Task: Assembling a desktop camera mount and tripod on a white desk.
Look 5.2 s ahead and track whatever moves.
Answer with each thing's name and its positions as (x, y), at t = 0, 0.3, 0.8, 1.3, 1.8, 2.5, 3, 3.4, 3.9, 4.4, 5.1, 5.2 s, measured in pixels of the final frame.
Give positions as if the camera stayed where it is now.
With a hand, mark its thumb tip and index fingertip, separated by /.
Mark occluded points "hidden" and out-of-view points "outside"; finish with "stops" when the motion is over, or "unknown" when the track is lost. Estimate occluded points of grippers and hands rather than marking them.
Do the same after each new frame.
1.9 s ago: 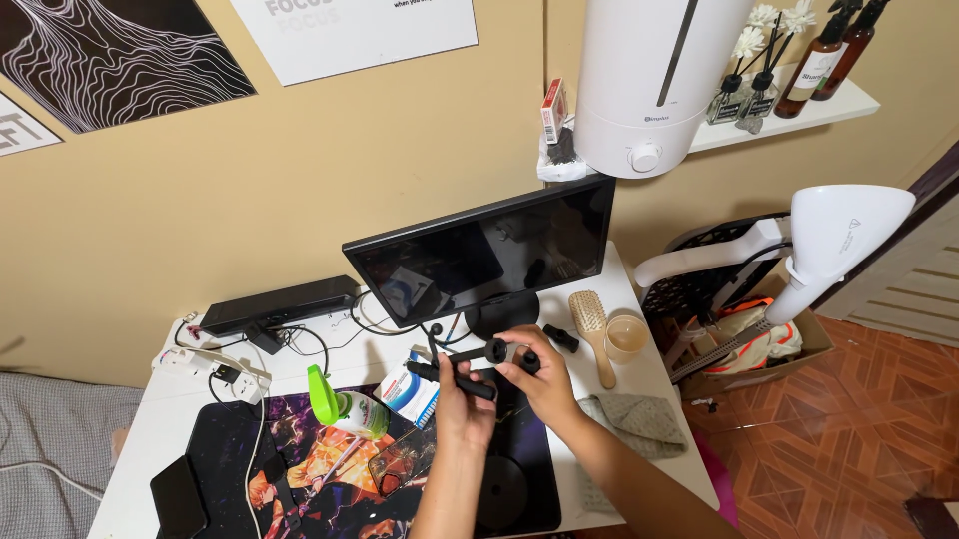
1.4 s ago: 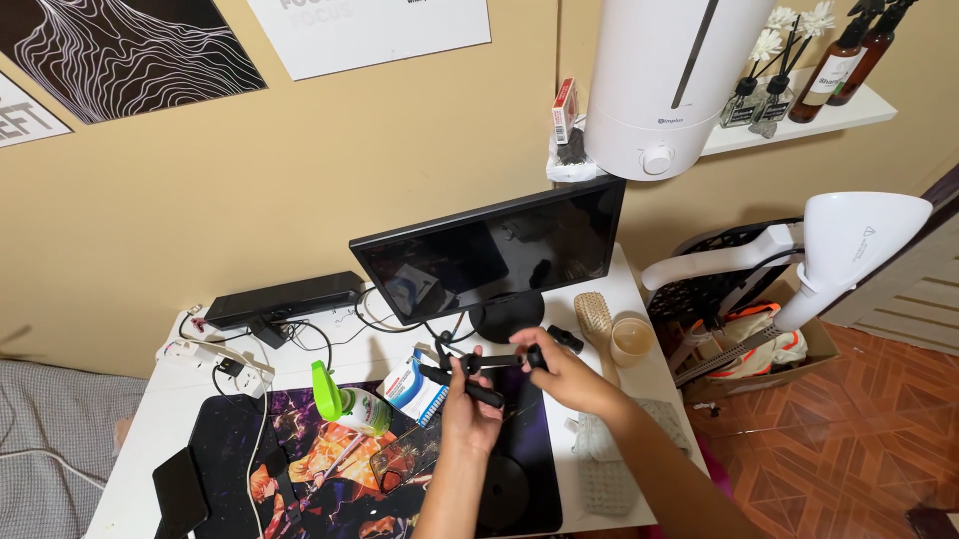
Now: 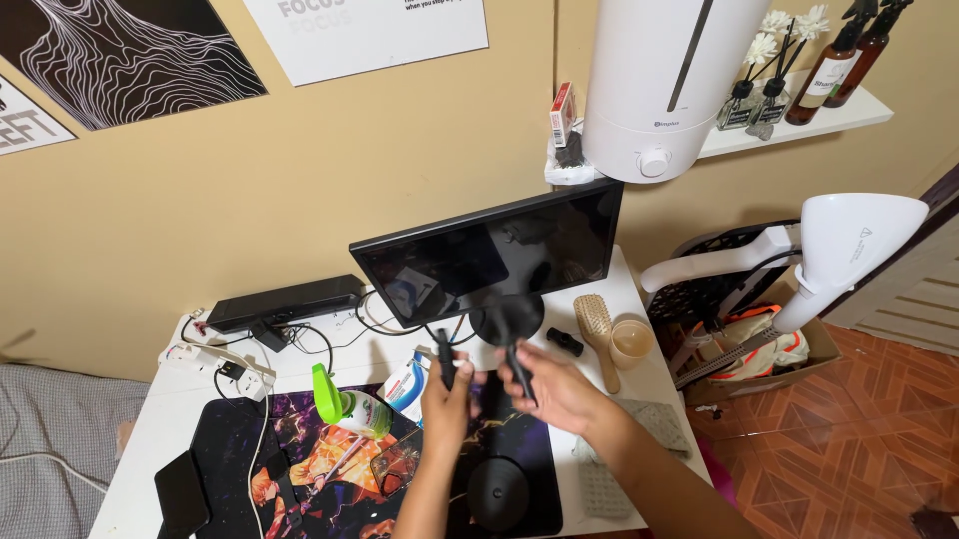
black straight stand pole: (447, 364) (496, 398) (496, 393) (482, 394) (471, 403) (466, 399) (466, 407) (459, 412) (463, 412) (464, 411) (476, 408) (481, 410)
black mount rod with curved hinged arm: (508, 338) (540, 284) (559, 291) (527, 337) (496, 364) (544, 329) (555, 309) (556, 327) (537, 355) (566, 333) (559, 321) (569, 312)
black locking collar sleeve: (521, 376) (524, 327) (521, 346) (511, 371) (494, 382) (520, 359) (510, 355) (506, 364) (512, 368) (538, 357) (531, 358) (541, 352)
left hand: (472, 369)/(471, 361) (496, 392)/(506, 416) (501, 393)/(503, 408) (522, 396)/(487, 372) (502, 400)/(478, 382) (479, 404)/(458, 398) (486, 407)/(460, 415) (481, 408)/(453, 416) (485, 410)/(457, 411) (483, 413)/(453, 417) (497, 413)/(457, 411) (503, 412)/(464, 418)
right hand: (522, 351)/(499, 352) (536, 311)/(523, 304) (536, 321)/(527, 326) (519, 330)/(510, 353) (496, 362)/(454, 369) (541, 326)/(531, 337) (543, 316)/(532, 330) (548, 318)/(540, 339) (525, 340)/(495, 335) (550, 324)/(527, 354) (538, 334)/(521, 356) (542, 320)/(525, 352)

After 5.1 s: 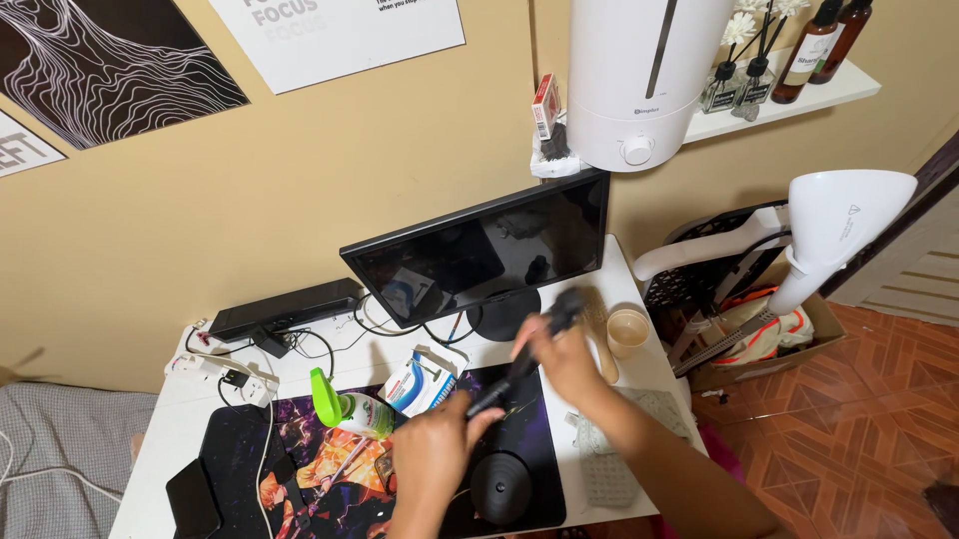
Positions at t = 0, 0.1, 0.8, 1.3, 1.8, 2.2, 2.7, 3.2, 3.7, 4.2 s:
black straight stand pole: (477, 410) (482, 412) (486, 400) (484, 401) (484, 404) (488, 404) (499, 398) (489, 394) stops
black mount rod with curved hinged arm: (556, 320) (564, 311) (588, 305) (567, 310) (540, 315) (528, 305) (538, 293) (520, 277) (519, 273) (524, 268)
black locking collar sleeve: (529, 358) (538, 352) (551, 342) (530, 354) (514, 355) (504, 360) (516, 351) (502, 337) (504, 339) (506, 330)
left hand: (498, 414)/(459, 413) (504, 413)/(465, 421) (507, 401)/(477, 413) (505, 403)/(474, 409) (491, 402)/(487, 417) (485, 411)/(505, 410) (499, 401)/(515, 413) (497, 390)/(503, 382) (506, 386)/(501, 371) (505, 382)/(494, 362)
right hand: (535, 334)/(519, 357) (538, 320)/(523, 353) (562, 299)/(534, 340) (538, 307)/(517, 350) (529, 321)/(498, 343) (520, 365)/(492, 319) (515, 366)/(506, 296) (519, 344)/(497, 295) (522, 336)/(493, 327) (500, 358)/(494, 328)

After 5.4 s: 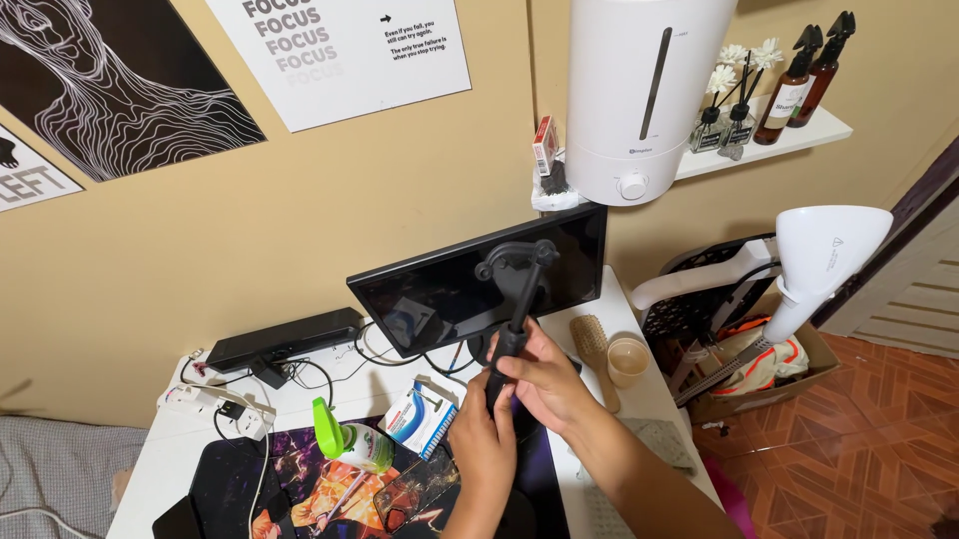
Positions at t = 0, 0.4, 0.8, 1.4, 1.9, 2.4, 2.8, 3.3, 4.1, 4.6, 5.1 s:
black straight stand pole: (491, 397) (446, 376) (438, 380) (473, 386) (471, 388) (465, 390) (477, 390) (479, 395) (493, 435) (499, 440) (503, 435)
black mount rod with curved hinged arm: (527, 290) (451, 272) (438, 280) (479, 280) (480, 288) (470, 292) (489, 295) (514, 307) (517, 327) (523, 317) (526, 325)
black locking collar sleeve: (508, 347) (449, 329) (438, 337) (476, 347) (476, 346) (468, 348) (481, 354) (494, 354) (504, 385) (510, 377) (512, 383)
left hand: (508, 390)/(491, 373) (463, 372)/(454, 364) (472, 376)/(451, 371) (480, 385)/(488, 381) (484, 382)/(481, 374) (477, 381)/(477, 375) (486, 385)/(483, 373) (490, 389)/(489, 380) (487, 406)/(519, 415) (496, 403)/(523, 409) (503, 409)/(526, 400)
right hand: (505, 365)/(499, 337) (517, 375)/(484, 363) (517, 376)/(484, 417) (489, 342)/(458, 332) (491, 354)/(468, 341) (479, 369)/(481, 366) (481, 364)/(462, 362) (487, 362)/(483, 330) (509, 375)/(496, 355) (498, 372)/(506, 354) (528, 345)/(514, 323)

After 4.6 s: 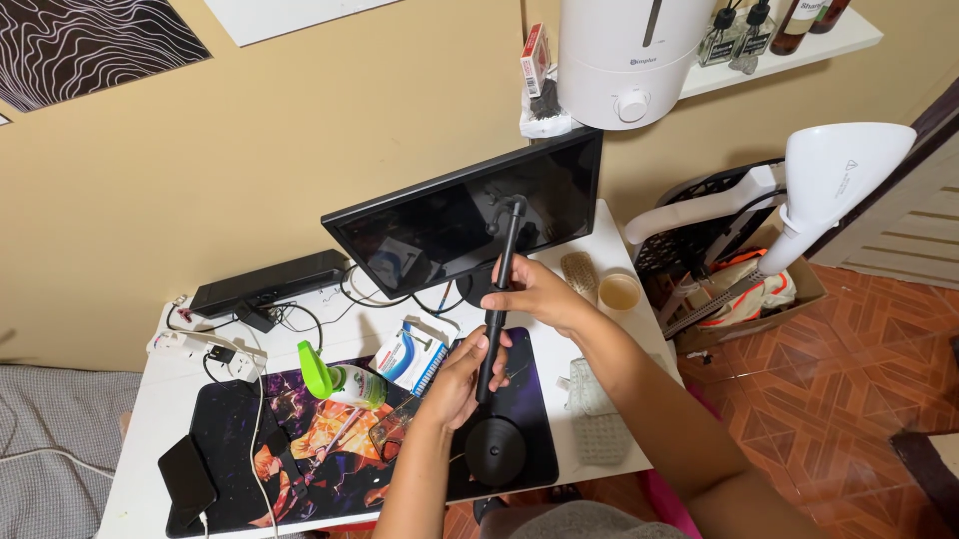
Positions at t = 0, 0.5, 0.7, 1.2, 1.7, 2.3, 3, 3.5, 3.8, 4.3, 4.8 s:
black straight stand pole: (485, 371) (489, 367) (483, 363) (500, 377) (482, 388) (486, 370) (489, 365) (507, 366) (499, 386) (469, 357) (488, 392)
black mount rod with curved hinged arm: (509, 249) (512, 257) (510, 261) (525, 277) (491, 274) (491, 268) (491, 261) (512, 253) (506, 253) (479, 265) (488, 267)
black locking collar sleeve: (496, 310) (498, 316) (492, 316) (513, 315) (485, 335) (486, 329) (489, 322) (506, 311) (504, 310) (472, 319) (488, 247)
left hand: (482, 336)/(510, 341) (489, 341)/(512, 333) (482, 342)/(499, 333) (499, 370)/(503, 371) (468, 359)/(494, 373) (480, 359)/(499, 370) (484, 358)/(500, 366) (496, 352)/(517, 358) (487, 352)/(501, 376) (471, 355)/(473, 352) (472, 362)/(487, 398)
right hand: (483, 305)/(492, 287) (514, 277)/(500, 255) (525, 260)/(513, 243) (498, 304)/(511, 324) (500, 346)/(476, 322) (509, 346)/(497, 281) (508, 338)/(509, 292) (495, 280)/(454, 286) (525, 266)/(457, 294) (467, 325)/(444, 283) (481, 206)/(481, 243)

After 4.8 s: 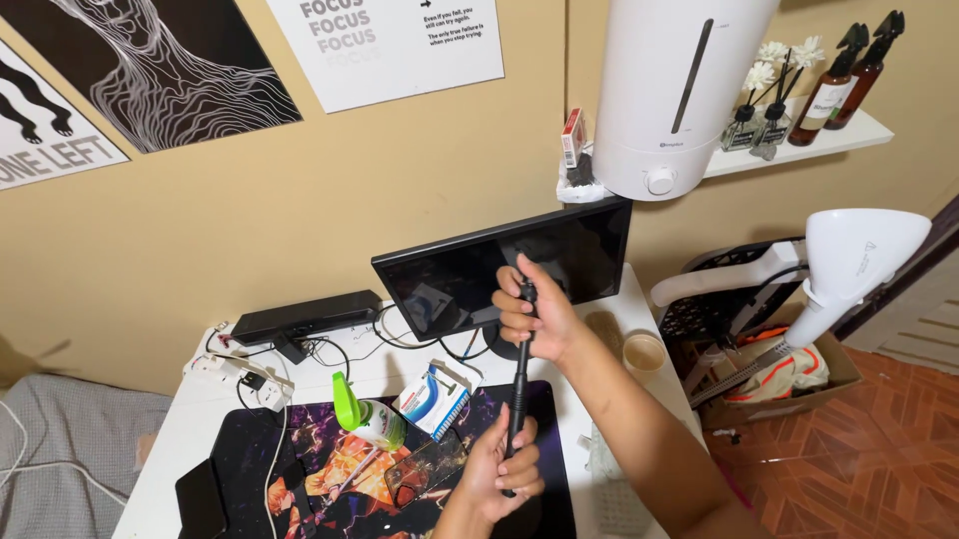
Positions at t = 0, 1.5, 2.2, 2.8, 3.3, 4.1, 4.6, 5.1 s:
black straight stand pole: (514, 437) hidden (433, 352) (404, 356) (385, 372) (418, 403) (432, 398) (436, 390)
black mount rod with curved hinged arm: (526, 314) (636, 261) (479, 352) (464, 363) (443, 373) (464, 411) (482, 370) (473, 349)
black locking collar sleeve: (527, 296) hidden (506, 372) (505, 400) (529, 412) (537, 424) (495, 426) (500, 415)
left hand: (500, 406)/(513, 443) (549, 498)/(512, 465) (471, 363)/(449, 371) (439, 355)/(419, 362) (422, 361)/(401, 372) (447, 402)/(432, 401) (444, 383)/(435, 388) (446, 378)/(447, 381)
right hand: (524, 259)/(522, 292) (648, 247)/(623, 258) (494, 387)/(491, 390) (504, 414)/(491, 393) (518, 413)/(523, 413) (528, 432)/(526, 423) (479, 437)/(479, 421) (482, 423)/(483, 397)

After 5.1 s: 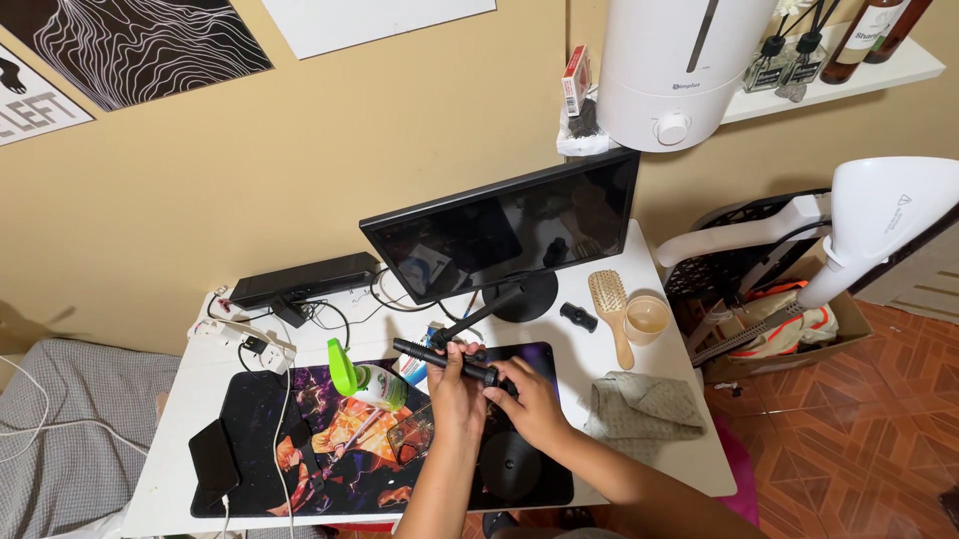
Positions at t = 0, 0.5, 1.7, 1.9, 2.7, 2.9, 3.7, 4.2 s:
black straight stand pole: (439, 359) (429, 368) (496, 387) (507, 382) (450, 443) (469, 442) (466, 422) (477, 414)
black mount rod with curved hinged arm: (477, 316) (478, 328) (532, 422) (540, 416) (482, 440) (490, 431) (492, 433) (501, 429)
black locking collar sleeve: (506, 383) (501, 390) (567, 337) (548, 337) (511, 444) (511, 445) (507, 389) (500, 385)
left hand: (449, 346)/(451, 349) (444, 353)/(439, 356) (509, 400)/(504, 378) (514, 401)/(504, 374) (459, 452)/(452, 440) (474, 455)/(470, 433) (473, 435)/(468, 407) (486, 427)/(481, 401)
right hand: (488, 393)/(488, 365) (496, 403)/(491, 376) (570, 313)/(553, 307) (547, 316)/(540, 309) (510, 467)/(501, 443) (510, 464)/(502, 441) (498, 399)/(491, 380) (501, 387)/(488, 378)

